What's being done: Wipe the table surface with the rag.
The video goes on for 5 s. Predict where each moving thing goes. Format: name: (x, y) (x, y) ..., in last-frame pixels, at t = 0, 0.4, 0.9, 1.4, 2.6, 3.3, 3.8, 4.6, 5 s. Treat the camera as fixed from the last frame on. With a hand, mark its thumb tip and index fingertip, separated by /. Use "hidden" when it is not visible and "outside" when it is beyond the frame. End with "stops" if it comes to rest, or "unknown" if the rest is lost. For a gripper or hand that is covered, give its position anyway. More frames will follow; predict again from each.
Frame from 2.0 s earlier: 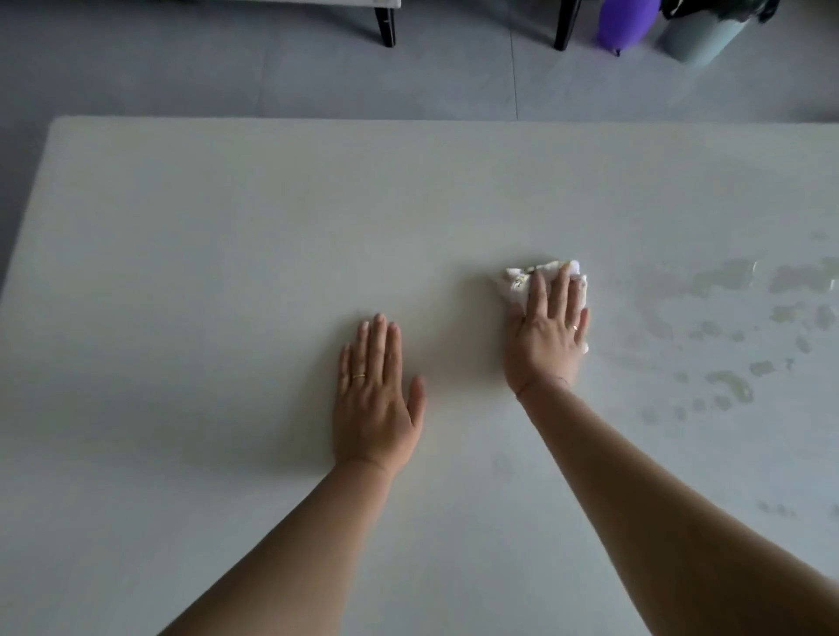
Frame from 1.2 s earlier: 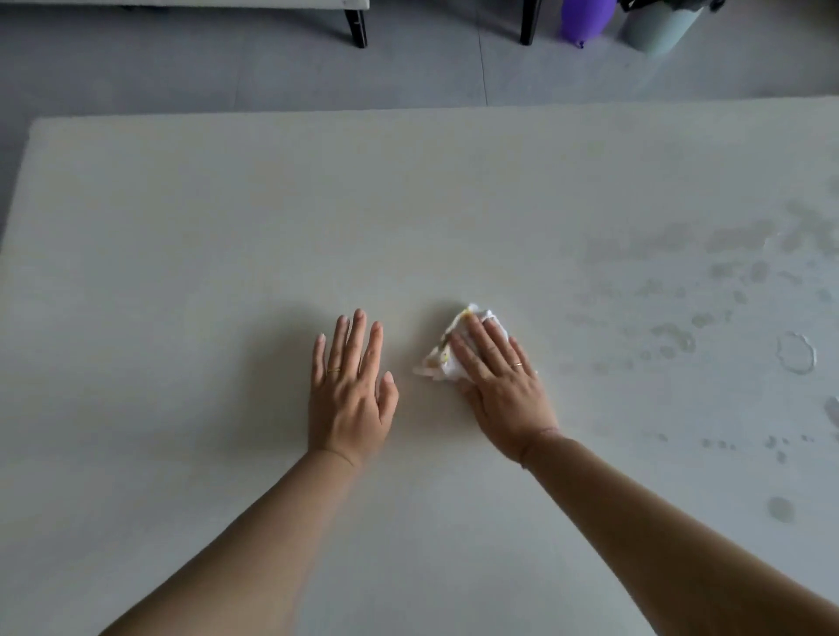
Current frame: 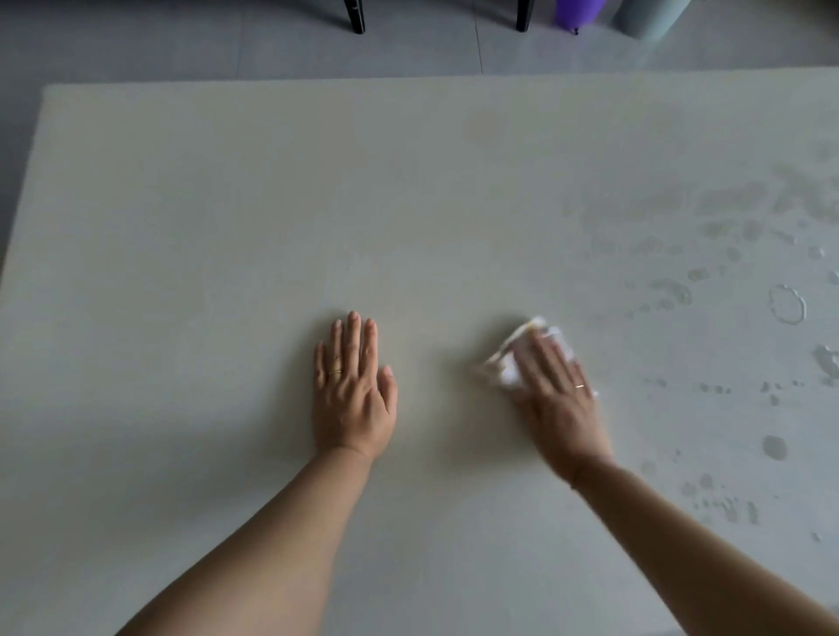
white patterned rag: (535, 361) (428, 467) (448, 514) (471, 565) (655, 569) (658, 564) (644, 536) (637, 535) (637, 538)
left hand: (382, 369)/(366, 328) (379, 387)/(352, 342) (388, 461)/(362, 416) (402, 488)/(372, 436) (513, 503)/(476, 449) (524, 500)/(481, 454) (625, 488)/(615, 520) (607, 537)/(592, 478) (552, 460)/(530, 406)
right hand: (514, 388)/(520, 343) (413, 508)/(404, 449) (426, 566)/(421, 495) (452, 611)/(450, 536) (620, 587)/(636, 527) (674, 536)/(628, 539) (648, 539)/(633, 512) (620, 556)/(628, 499) (582, 540)/(604, 481)

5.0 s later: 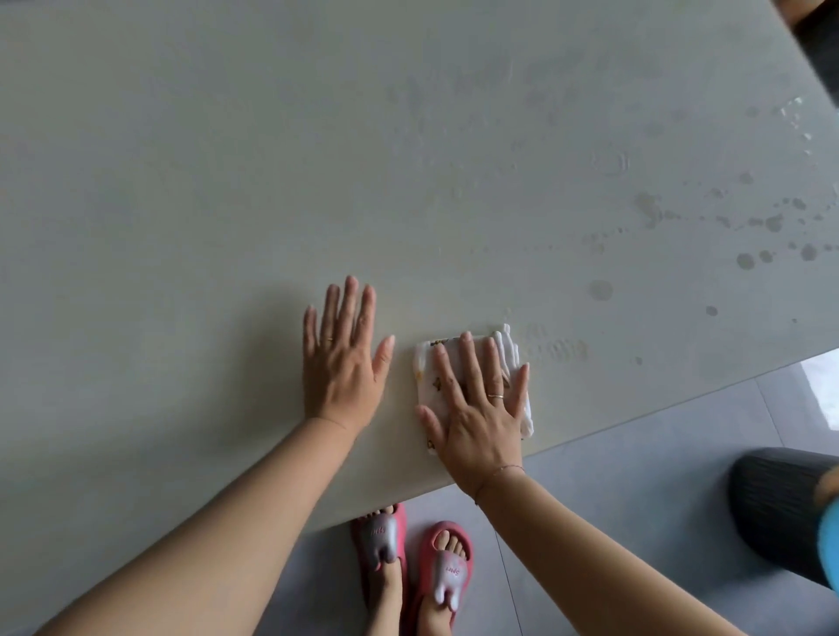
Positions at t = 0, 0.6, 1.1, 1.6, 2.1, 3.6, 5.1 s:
white patterned rag: (473, 389) (450, 383) (420, 331) (404, 284) (413, 231) (413, 133) (409, 44)
left hand: (387, 335)/(365, 291) (356, 314)/(333, 274) (353, 322)/(333, 278) (350, 316)/(328, 279) (328, 223)/(302, 192) (323, 201)/(293, 175) (327, 127)/(292, 90)
right hand: (424, 401)/(443, 347) (411, 421)/(410, 364) (387, 356)/(379, 310) (370, 307)/(364, 265) (382, 252)/(380, 208) (378, 138)/(390, 95) (378, 45)/(388, 7)

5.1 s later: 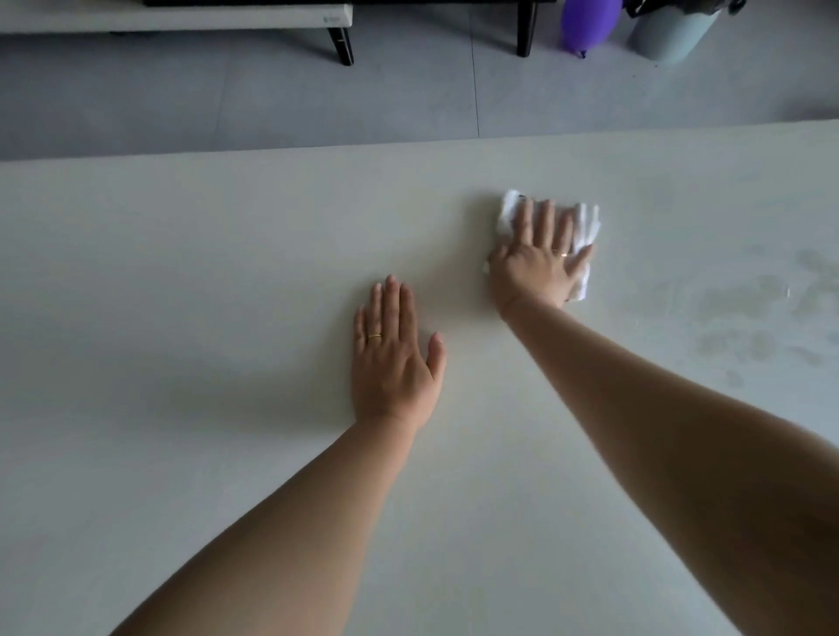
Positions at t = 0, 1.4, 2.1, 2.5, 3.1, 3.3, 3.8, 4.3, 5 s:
white patterned rag: (544, 244) (525, 165) (587, 162) (477, 217) (487, 226) (497, 217) (648, 164) (636, 216) (678, 285)
left hand: (429, 336)/(398, 287) (440, 293)/(401, 251) (439, 294)/(401, 252) (440, 292)/(400, 251) (442, 293)/(399, 248) (507, 296)/(466, 251) (522, 309)/(480, 265) stops
right hand: (506, 240)/(526, 199) (497, 164)/(500, 128) (557, 159)/(571, 125) (455, 238)/(446, 192) (461, 243)/(456, 201) (472, 234)/(466, 191) (616, 162)/(633, 129) (609, 227)/(612, 182) (643, 287)/(663, 244)

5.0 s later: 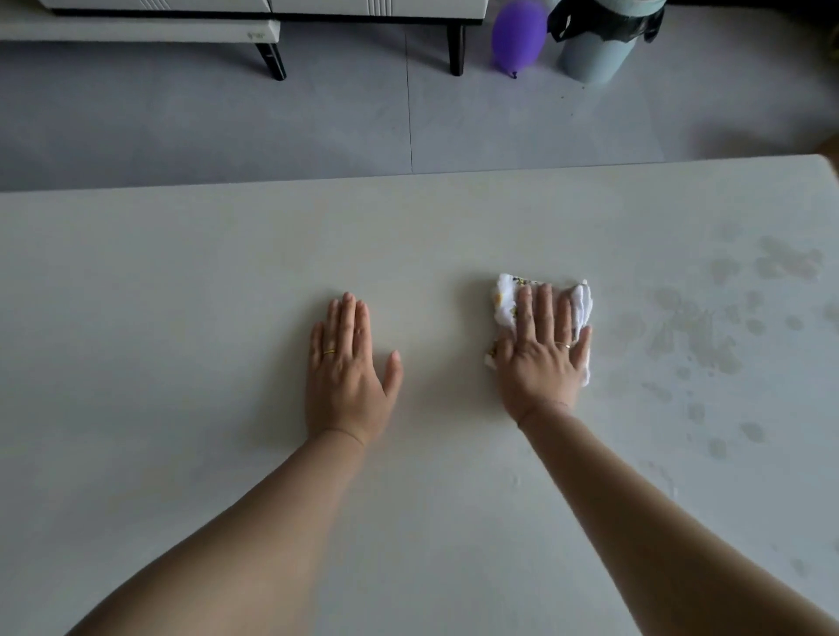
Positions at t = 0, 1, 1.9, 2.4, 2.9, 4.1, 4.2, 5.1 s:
white patterned rag: (541, 327) (552, 405) (494, 488) (550, 526) (554, 579) outside outside outside
left hand: (390, 353)/(356, 308) (443, 466)/(411, 406) (419, 478)/(400, 420) (419, 590)/(395, 524) (418, 592)/(396, 520) outside outside outside
right hand: (510, 328)/(529, 285) (507, 399)/(534, 348) (453, 495)/(468, 433) (504, 525)/(532, 463) (506, 577)/(539, 508) outside outside outside

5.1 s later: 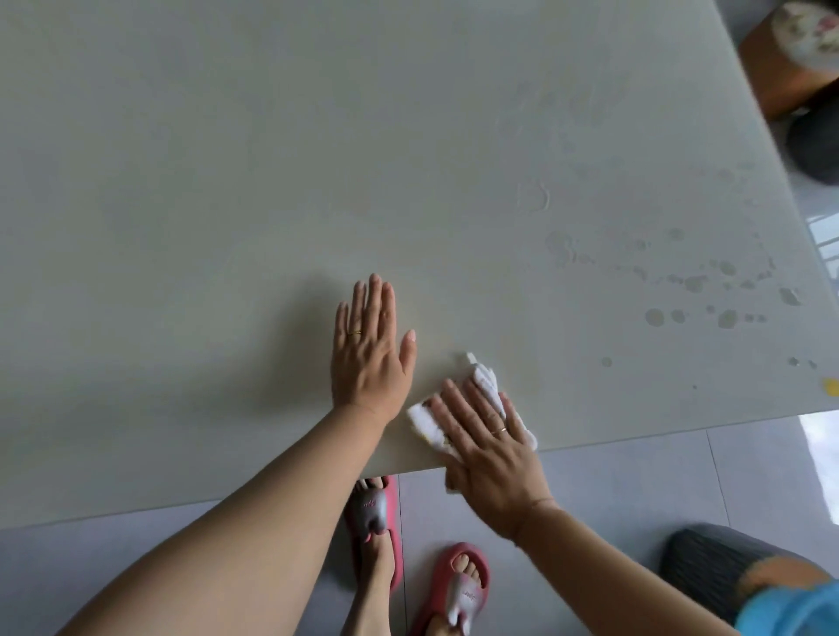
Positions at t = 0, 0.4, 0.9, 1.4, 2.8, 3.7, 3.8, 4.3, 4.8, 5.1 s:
white patterned rag: (469, 418) (533, 399) (622, 383) (623, 352) (541, 265) (515, 207) (534, 197) (516, 181) (509, 154) (553, 133)
left hand: (406, 330)/(381, 286) (447, 349)/(418, 306) (446, 348)/(419, 304) (443, 349)/(415, 307) (463, 268)/(440, 231) (474, 195)/(445, 165) (475, 182)/(446, 150) (464, 190)/(442, 163) stops
right hand: (449, 451)/(441, 397) (499, 412)/(516, 360) (584, 384)/(609, 338) (593, 352)/(611, 312) (522, 287)/(511, 247) (487, 218)/(487, 180) (516, 207)/(509, 173) (499, 194)/(488, 163) (485, 170)/(480, 134) (522, 135)/(539, 99)

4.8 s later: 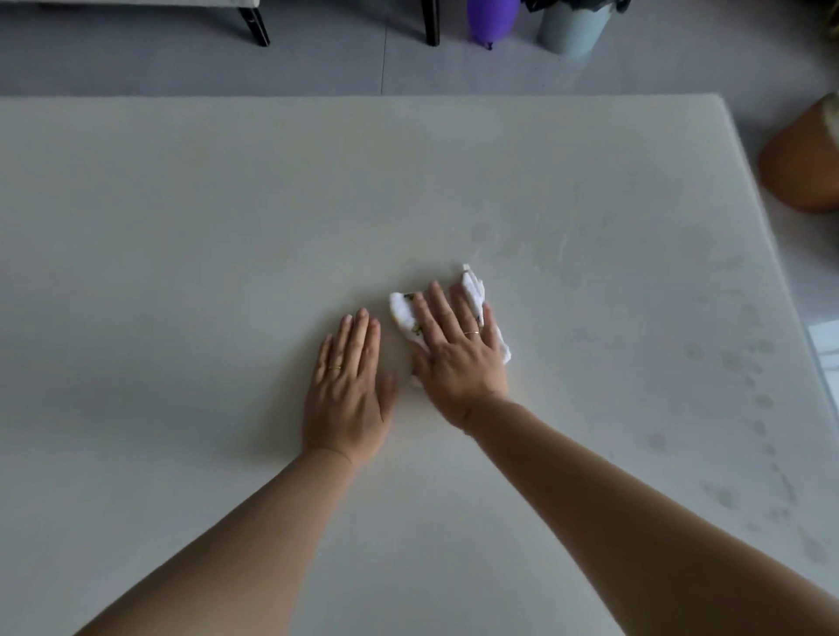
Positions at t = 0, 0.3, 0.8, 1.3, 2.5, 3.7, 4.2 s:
white patterned rag: (448, 323) (509, 292) (523, 255) (553, 220) (438, 191) (474, 124) (432, 146)
left hand: (385, 368)/(367, 325) (385, 368)/(368, 326) (405, 288)/(383, 248) (402, 278)/(378, 235) (385, 210)/(365, 167) (387, 217)/(364, 174) (388, 213)/(363, 178)
right hand: (415, 343)/(417, 294) (471, 293)/(496, 251) (496, 252)/(515, 215) (524, 213)/(550, 182) (409, 203)/(417, 162) (450, 130)/(448, 97) (407, 162)/(404, 123)

